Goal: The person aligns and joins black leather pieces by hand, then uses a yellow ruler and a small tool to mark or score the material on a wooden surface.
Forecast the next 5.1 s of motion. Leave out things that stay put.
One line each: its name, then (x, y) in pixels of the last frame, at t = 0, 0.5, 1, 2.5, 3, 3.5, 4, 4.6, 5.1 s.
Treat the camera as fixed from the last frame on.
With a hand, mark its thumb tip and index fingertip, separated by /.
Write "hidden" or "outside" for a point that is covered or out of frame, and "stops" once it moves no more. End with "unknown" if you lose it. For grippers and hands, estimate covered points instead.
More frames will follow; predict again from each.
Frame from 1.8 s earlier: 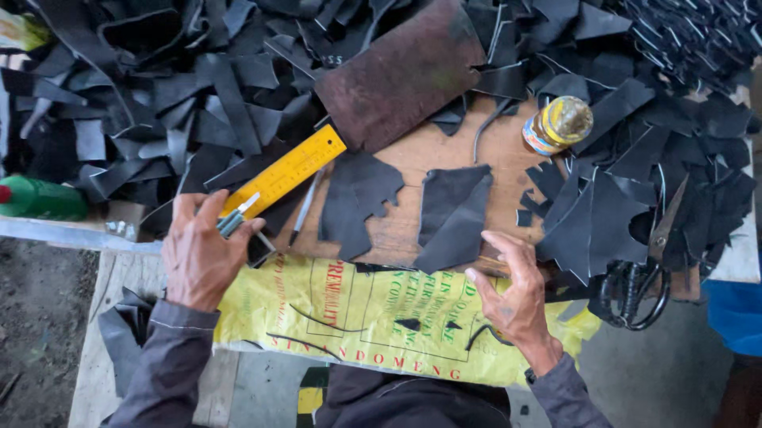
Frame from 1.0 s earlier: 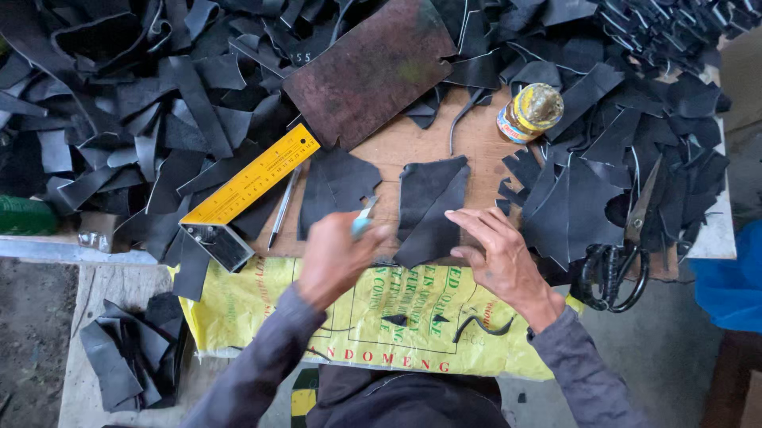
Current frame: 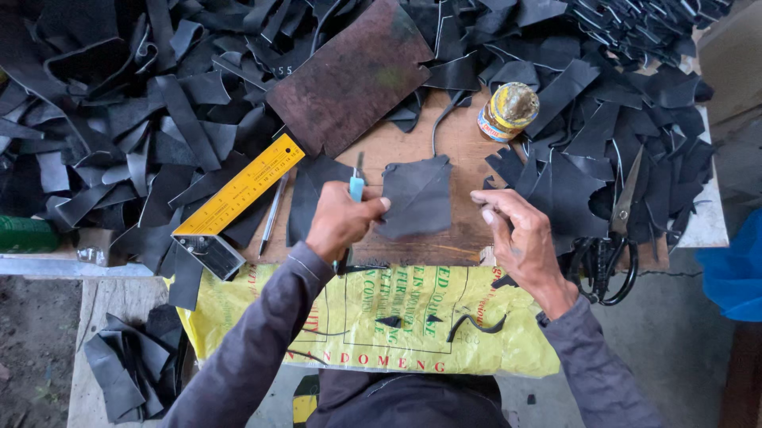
yellow try square ruler: (232, 195) (232, 195) (232, 195) (240, 186) (205, 148) (384, 251) (405, 251) (406, 237) (406, 234)
small blue-handled knife: (356, 188) (363, 194) (369, 203) (216, 200) (167, 181) (342, 277) (372, 274) (367, 286) (370, 280)
left hand: (386, 202)/(383, 204) (389, 209)/(385, 213) (395, 224)/(381, 218) (241, 208)/(208, 195) (195, 171)/(180, 172) (376, 263)/(377, 271) (404, 260)/(398, 282) (397, 268)/(399, 280) (397, 263)/(398, 281)
right hand: (488, 210)/(477, 194) (466, 193)/(441, 174) (469, 193)/(438, 167) (408, 236)/(402, 178) (409, 237)/(402, 180) (406, 231)/(403, 176) (426, 218)/(410, 178) (410, 224)/(405, 177) (410, 219)/(401, 173)

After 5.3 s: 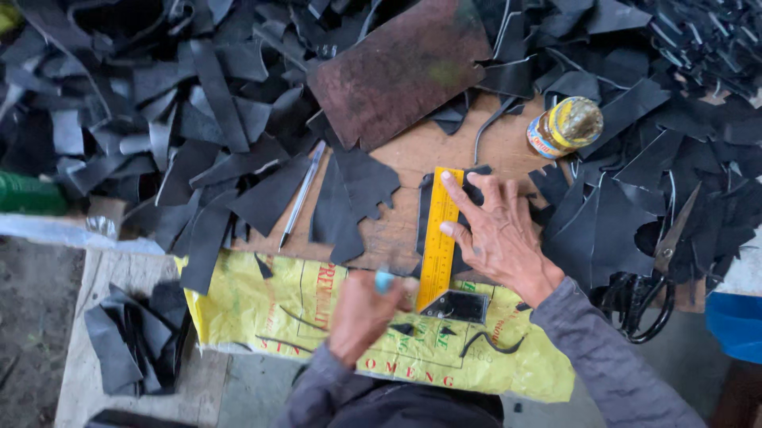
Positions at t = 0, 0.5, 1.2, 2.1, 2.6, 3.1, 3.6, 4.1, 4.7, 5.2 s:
small blue-handled knife: (383, 281) (417, 161) (429, 162) (433, 151) (369, 255) (394, 298) (393, 302) (390, 299) stops
left hand: (412, 270)/(409, 286) (423, 179)/(409, 177) (426, 182)/(416, 174) (435, 171)/(425, 157) (396, 247)/(389, 255) (422, 286)/(418, 292) (423, 290)/(416, 284) stops
right hand: (446, 227)/(446, 172) (436, 248)/(449, 177) (435, 247)/(447, 176) (433, 247)/(444, 181) (435, 246)/(440, 182) (432, 249)/(434, 188) (433, 244)/(434, 182) (437, 233)/(437, 181) (466, 174)/(460, 164) (468, 171)/(467, 150)

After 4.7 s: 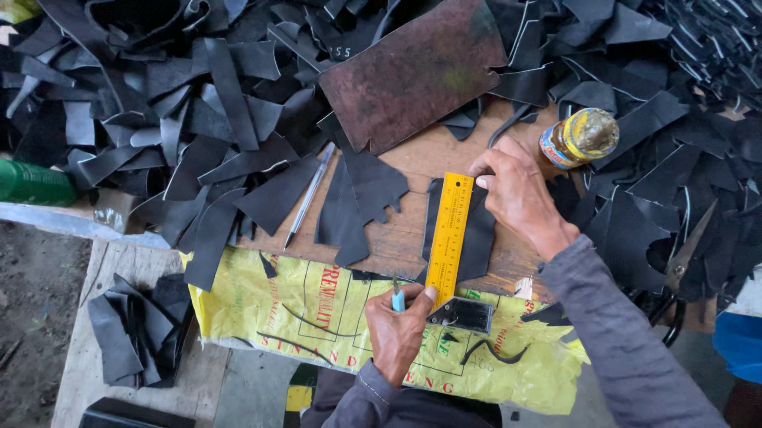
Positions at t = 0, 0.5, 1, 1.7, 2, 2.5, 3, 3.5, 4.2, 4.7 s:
small blue-handled knife: (398, 298) (396, 301) (395, 302) (396, 300) (395, 305) (395, 304) (397, 297) (368, 273) (444, 155) (449, 149)
left hand: (430, 290)/(430, 291) (430, 292)/(430, 293) (433, 294)/(428, 293) (430, 291)/(428, 295) (429, 295)/(426, 291) (428, 296)/(424, 286) (431, 293)/(427, 288) (405, 265)/(400, 275) (449, 177)/(434, 157) (443, 167)/(444, 146)
right hand: (482, 183)/(476, 173) (484, 181)/(485, 160) (487, 178)/(492, 165) (450, 224)/(446, 191) (446, 230)/(443, 193) (446, 226)/(439, 187) (433, 262)/(450, 190) (443, 275)/(457, 193) stops

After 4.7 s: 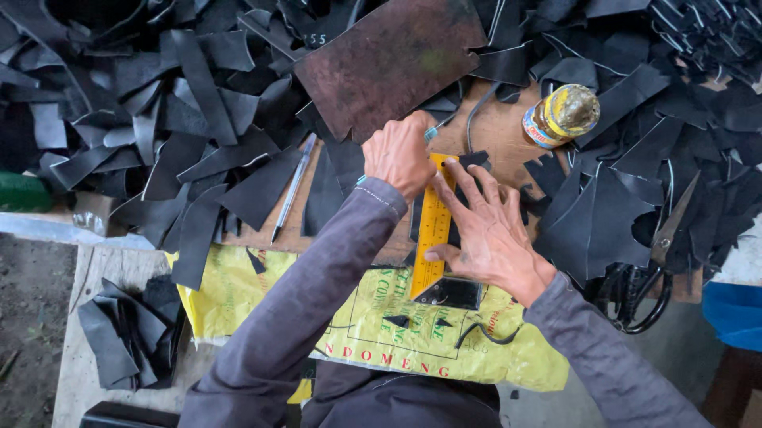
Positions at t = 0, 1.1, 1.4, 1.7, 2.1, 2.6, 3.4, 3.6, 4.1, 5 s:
small blue-handled knife: (430, 134) (401, 284) (389, 285) (390, 285) (388, 285) (389, 281) (389, 283) (389, 284) (390, 282) (394, 204)
left hand: (424, 153)/(425, 131) (425, 275)/(417, 286) (419, 271)/(417, 279) (419, 272)/(419, 279) (417, 271)/(415, 279) (419, 267)/(418, 281) (419, 270)/(418, 280) (419, 270)/(416, 279) (419, 270)/(416, 284) (401, 213)/(411, 212)
right hand: (429, 257)/(437, 175) (436, 258)/(441, 175) (436, 208)/(434, 179) (428, 171)/(421, 161) (430, 163)/(427, 158) (430, 159)/(430, 155) (429, 230)/(434, 178) (427, 228)/(431, 181) (427, 261)/(434, 181) (426, 262)/(441, 174)

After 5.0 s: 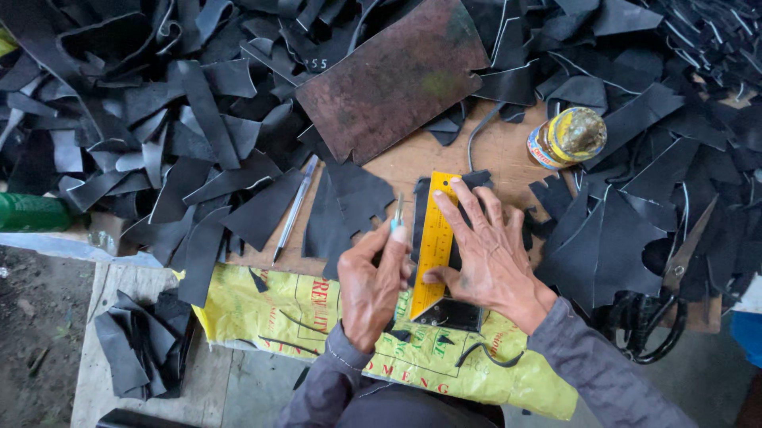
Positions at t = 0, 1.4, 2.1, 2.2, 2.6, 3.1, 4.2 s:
small blue-handled knife: (395, 225) (427, 201) (425, 203) (426, 203) (428, 206) (421, 243) (410, 319)
left hand: (402, 234)/(413, 233) (427, 207)/(424, 207) (429, 213)/(426, 217) (429, 216)/(425, 217) (430, 226)/(427, 218) (425, 262)/(420, 254) (413, 349)/(410, 323)
right hand: (428, 282)/(443, 195) (433, 279)/(439, 196) (440, 279)/(437, 197) (441, 280)/(437, 196) (449, 280)/(435, 196) (441, 283)/(437, 199) (433, 285)/(439, 200)

